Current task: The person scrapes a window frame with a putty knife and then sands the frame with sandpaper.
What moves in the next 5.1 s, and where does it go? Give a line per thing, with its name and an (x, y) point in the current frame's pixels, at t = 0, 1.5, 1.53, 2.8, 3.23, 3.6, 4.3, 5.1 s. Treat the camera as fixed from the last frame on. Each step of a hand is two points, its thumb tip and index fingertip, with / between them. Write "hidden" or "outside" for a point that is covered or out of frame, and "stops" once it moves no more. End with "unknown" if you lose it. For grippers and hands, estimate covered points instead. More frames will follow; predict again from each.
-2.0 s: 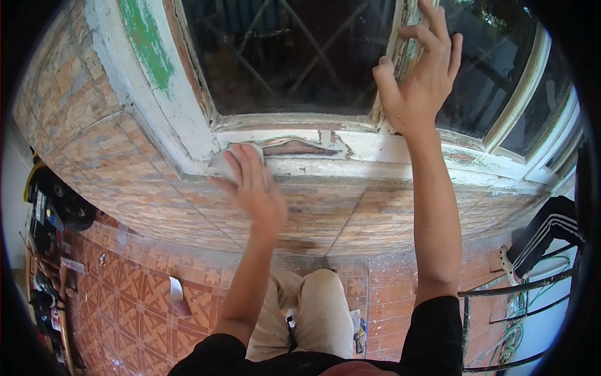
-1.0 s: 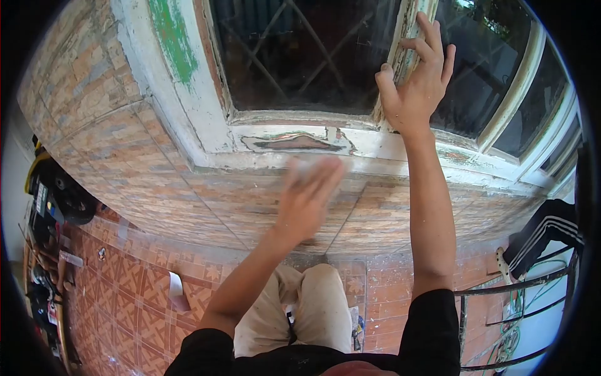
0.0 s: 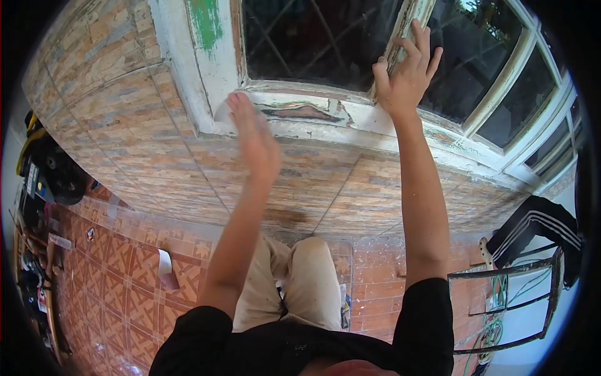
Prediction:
reddish-brown sandpaper sheet: (235, 111) (289, 145) (286, 147) (279, 280) (322, 243) (356, 157) (293, 115) (276, 120)
left hand: (254, 122)/(240, 99) (285, 152)/(289, 131) (280, 151)/(285, 134) (278, 270)/(281, 267) (262, 32)/(263, 10) outside (262, 2)/outside (261, 2)/outside
right hand: (380, 58)/(397, 38) (387, 62)/(400, 41) (386, 62)/(400, 41) (293, 279)/(286, 274) (331, 248)/(326, 240) (361, 155)/(353, 156) (296, 107)/(289, 120) (287, 109)/(280, 121)

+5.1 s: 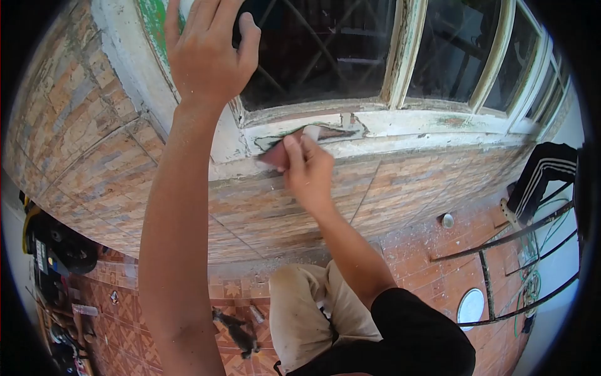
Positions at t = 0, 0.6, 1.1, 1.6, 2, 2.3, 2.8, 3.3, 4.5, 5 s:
reddish-brown sandpaper sheet: (286, 150) (313, 137) (292, 149) (300, 146) (298, 147) (300, 145) (305, 146) (310, 145) (297, 148) (301, 145)
left hand: (241, 17)/outside (235, 16)/outside (233, 17)/outside (233, 17)/(237, 0) (234, 17)/(236, 1) (234, 17)/(236, 1) (233, 16)/(237, 1) (234, 16)/(236, 2) stops
right hand: (295, 135)/(290, 150) (308, 128)/(308, 139) (296, 138)/(299, 150) (295, 134)/(298, 148) (298, 131)/(301, 148) (314, 127)/(314, 144) (311, 128)/(309, 142) (313, 145)/(316, 146) (304, 133)/(304, 145) (311, 130)/(312, 143)

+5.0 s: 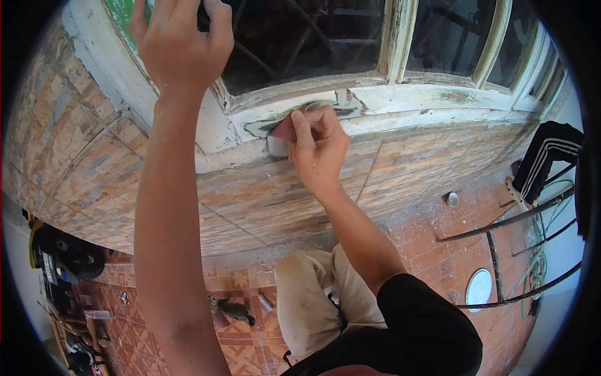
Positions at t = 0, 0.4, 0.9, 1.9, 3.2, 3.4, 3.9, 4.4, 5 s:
reddish-brown sandpaper sheet: (294, 128) (289, 135) (302, 125) (277, 140) (286, 132) (289, 132) (292, 135) (313, 119) (300, 128)
right hand: (304, 110)/(306, 124) (302, 115)/(304, 127) (304, 111)/(305, 125) (293, 120)/(295, 129) (293, 114)/(300, 125) (299, 112)/(305, 123) (298, 119)/(305, 130) (309, 107)/(314, 118) (298, 113)/(305, 124)

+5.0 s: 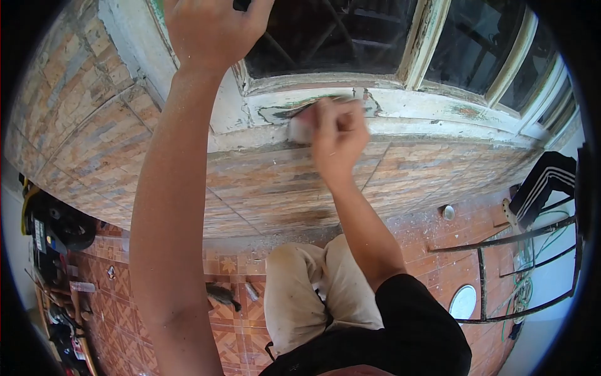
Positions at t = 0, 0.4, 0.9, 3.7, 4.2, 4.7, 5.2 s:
reddish-brown sandpaper sheet: (315, 119) (311, 121) (324, 114) hidden (340, 108) (297, 124) (340, 107)

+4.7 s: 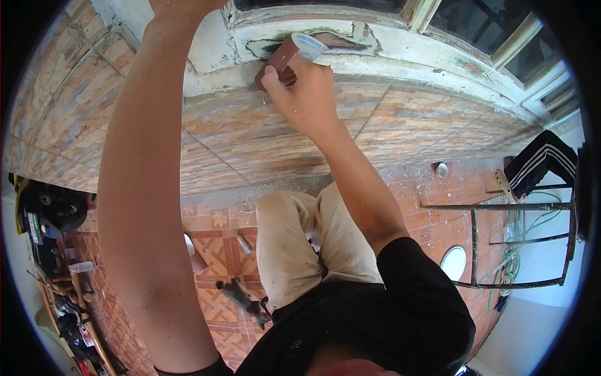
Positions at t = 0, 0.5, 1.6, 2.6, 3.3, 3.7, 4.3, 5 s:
reddish-brown sandpaper sheet: (289, 58) (338, 42) (320, 47) (325, 79) (290, 60) (318, 51) (281, 59) (288, 51)
right hand: (276, 65)/(286, 70) (326, 33)/(318, 49) (309, 39)/(306, 57) (326, 77)/(340, 68) (306, 45)/(316, 45) (312, 38)/(318, 46) (294, 45)/(301, 59) (307, 41)/(312, 53)

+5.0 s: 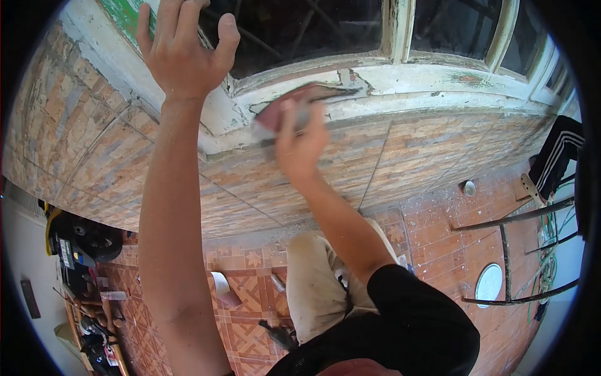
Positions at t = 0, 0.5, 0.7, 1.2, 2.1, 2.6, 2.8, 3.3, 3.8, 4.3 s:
reddish-brown sandpaper sheet: (285, 110) (311, 101) (304, 104) (301, 114) (310, 109) (298, 110) (299, 109) (281, 115) (293, 114) (320, 97)
left hand: (221, 16)/(201, 4) (219, 15)/(199, 2) (216, 14)/outside (214, 16)/outside (215, 16)/outside stops
right hand: (299, 98)/(307, 107) (315, 92)/(319, 103) (309, 94)/(317, 107) (301, 106)/(322, 101) (305, 101)/(317, 102) (307, 97)/(322, 95) (301, 98)/(316, 94) (299, 99)/(318, 89) (302, 100)/(314, 98) (299, 99)/(318, 93)

